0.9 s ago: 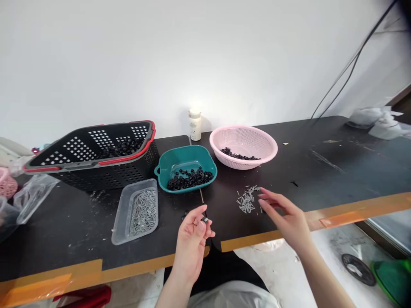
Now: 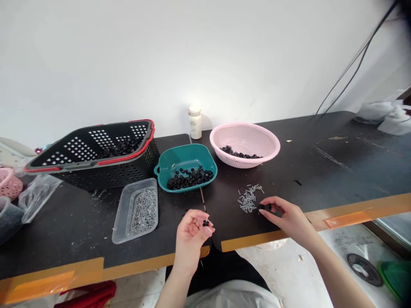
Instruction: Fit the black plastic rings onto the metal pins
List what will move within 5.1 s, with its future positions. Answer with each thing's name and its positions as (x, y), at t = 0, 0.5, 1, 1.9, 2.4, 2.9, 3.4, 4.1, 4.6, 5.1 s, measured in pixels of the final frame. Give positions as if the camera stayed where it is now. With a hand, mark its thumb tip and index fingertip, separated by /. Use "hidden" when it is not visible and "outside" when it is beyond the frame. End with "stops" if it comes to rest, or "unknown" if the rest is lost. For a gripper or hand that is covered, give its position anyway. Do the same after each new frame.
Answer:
small black plastic ring: (206, 223) (202, 236) (200, 247) hidden hidden (195, 259) (198, 257) (194, 264) (193, 269) (194, 269)
black plastic wheel housing: (266, 207) (206, 233) (200, 247) (201, 261) (195, 266) (193, 265) (194, 262) (191, 271) (188, 276) (188, 276)
left hand: (212, 225)/(207, 218) (205, 240)/(203, 234) (207, 252)/(200, 244) (206, 264)/(207, 258) (215, 264)/(195, 242) (221, 265)/(202, 244) (206, 258)/(202, 241) (213, 275)/(201, 247) (207, 274)/(199, 250) (211, 279)/(198, 249)
right hand: (259, 209)/(259, 206) (212, 241)/(213, 224) (209, 257)/(211, 233) (213, 267)/(230, 244) (207, 260)/(225, 244) (206, 266)/(213, 242) (207, 258)/(203, 255) (206, 266)/(199, 263) (204, 274)/(195, 268) (206, 272)/(199, 270)

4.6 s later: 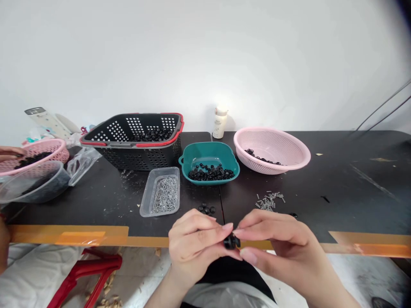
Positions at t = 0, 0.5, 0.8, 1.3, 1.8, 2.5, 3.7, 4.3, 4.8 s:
small black plastic ring: (229, 242) (229, 243) (231, 243) (235, 241) (237, 243) (240, 245) (235, 232) (235, 236) (233, 236)
black plastic wheel housing: (232, 242) (232, 243) (234, 242) (236, 241) (243, 249) (242, 245) (237, 231) (237, 234) (235, 234)
left hand: (241, 250)/(236, 228) (245, 255)/(234, 228) (241, 247)/(235, 230) (240, 245)/(238, 231) (245, 254)/(249, 237) (242, 246)/(242, 232) (232, 233)/(240, 222) (232, 235)/(239, 226) (230, 236)/(237, 225)
right hand: (237, 250)/(235, 240) (238, 249)/(239, 242) (240, 244)/(232, 233) (242, 246)/(232, 246) (255, 263)/(248, 250) (251, 255)/(248, 251) (241, 237)/(240, 233) (238, 241)/(239, 235) (235, 242)/(237, 242)

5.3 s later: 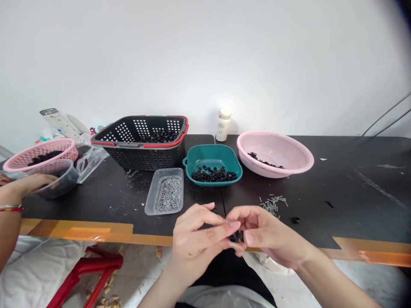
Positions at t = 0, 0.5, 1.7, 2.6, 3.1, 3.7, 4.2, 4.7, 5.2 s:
black plastic wheel housing: (237, 236) (234, 240) (217, 223) (216, 220) (216, 220) hidden hidden hidden hidden
small black plastic ring: hidden hidden hidden hidden hidden (237, 204) (231, 214) (227, 212) (222, 209)
metal pin: hidden hidden hidden hidden hidden (258, 209) (237, 215) (229, 213) (224, 210)
left hand: (237, 238)/(241, 226) (237, 241)/(237, 228) (215, 230)/(217, 221) (216, 175)/(214, 171) (214, 171)/(212, 173) (240, 206)/(237, 203) (234, 219)/(226, 212) (224, 210)/(223, 209) (218, 212)/(222, 207)
right hand: (242, 241)/(230, 232) (239, 242)/(236, 245) (218, 225)/(214, 226) (300, 196)/(298, 194) (284, 202)/(285, 204) (262, 212)/(259, 209) (238, 217)/(243, 218) (255, 216)/(250, 202) (290, 217)/(293, 216)

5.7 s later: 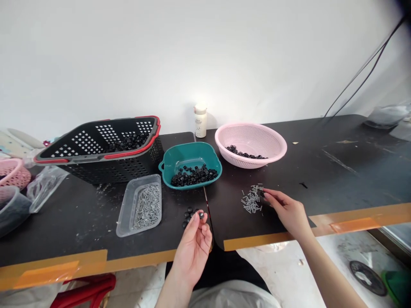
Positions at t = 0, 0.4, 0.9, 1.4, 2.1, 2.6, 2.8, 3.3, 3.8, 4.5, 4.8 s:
black plastic wheel housing: (262, 194) (259, 190) (243, 202) (215, 224) (217, 229) (214, 232) (214, 232) (216, 233) (212, 238) (205, 245) (207, 254)
small black plastic ring: (201, 216) (200, 215) (205, 216) (208, 228) (214, 232) (211, 233) (212, 233) (213, 235) hidden hidden hidden
metal pin: (203, 216) (202, 215) (207, 216) (210, 229) hidden hidden hidden hidden hidden hidden hidden
left hand: (198, 217)/(200, 213) (197, 217)/(198, 212) (204, 215)/(201, 213) (206, 229)/(207, 223) (218, 237)/(213, 229) (214, 236)/(207, 231) (214, 237)/(209, 233) (216, 237)/(211, 235) (219, 242)/(216, 236) (207, 242)/(209, 232) (205, 248)/(210, 240)
right hand: (266, 195)/(262, 191) (262, 192)/(259, 187) (244, 206)/(245, 197) (216, 231)/(222, 213) (222, 233)/(222, 220) (219, 237)/(223, 224) (219, 238)/(226, 225) (219, 240)/(228, 233) (217, 246)/(217, 230) (211, 249)/(214, 250) (211, 258)/(207, 241)

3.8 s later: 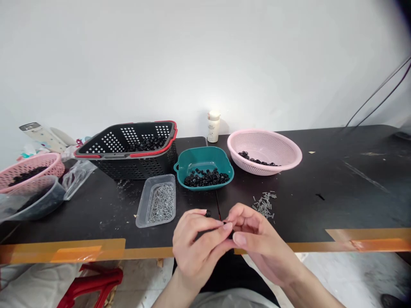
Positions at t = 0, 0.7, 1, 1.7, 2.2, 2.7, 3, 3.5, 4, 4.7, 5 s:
black plastic wheel housing: (229, 230) (225, 234) (226, 240) (226, 236) (230, 233) (231, 236) (231, 238) (231, 234) (233, 240) (238, 258) (228, 233)
left hand: (235, 236)/(232, 229) (224, 233)/(226, 224) (223, 238)/(227, 231) (230, 243)/(231, 229) (234, 243)/(232, 226) (238, 242)/(236, 227) (239, 245)/(236, 230) (240, 243)/(236, 226) (236, 245)/(239, 230) (251, 268)/(243, 243) (236, 239)/(233, 223)
right hand: (233, 237)/(232, 225) (227, 241)/(231, 239) (228, 245)/(224, 233) (227, 239)/(226, 251) (232, 239)/(233, 235) (234, 238)/(232, 246) (234, 240)/(235, 251) (234, 232)/(226, 236) (239, 243)/(225, 244) (242, 273)/(236, 263) (235, 238)/(224, 244)

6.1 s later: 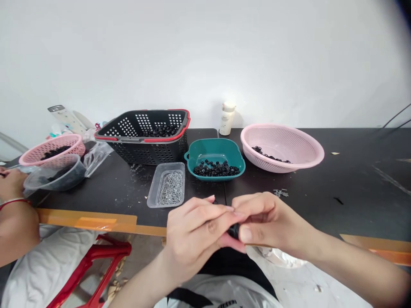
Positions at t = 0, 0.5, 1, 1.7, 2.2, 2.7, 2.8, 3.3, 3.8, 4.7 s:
black plastic wheel housing: (234, 230) (230, 212) (227, 214) (228, 218) (228, 215) (233, 217) (234, 219) (227, 216) hidden hidden
left hand: (249, 241)/(242, 217) (240, 218)/(228, 200) (246, 223)/(224, 213) (245, 235)/(224, 218) (226, 221)/(231, 235) (246, 229)/(234, 218) (245, 229)/(231, 216) (226, 217)/(226, 209) (221, 242)/(227, 235) unknown
right hand: (242, 239)/(235, 229) (230, 209)/(234, 232) (230, 209)/(246, 226) (229, 215)/(240, 227) (235, 219)/(234, 224) (247, 214)/(244, 222) (240, 214)/(240, 223) (227, 216)/(227, 224) (221, 237)/(225, 246) (197, 233)/(187, 221)

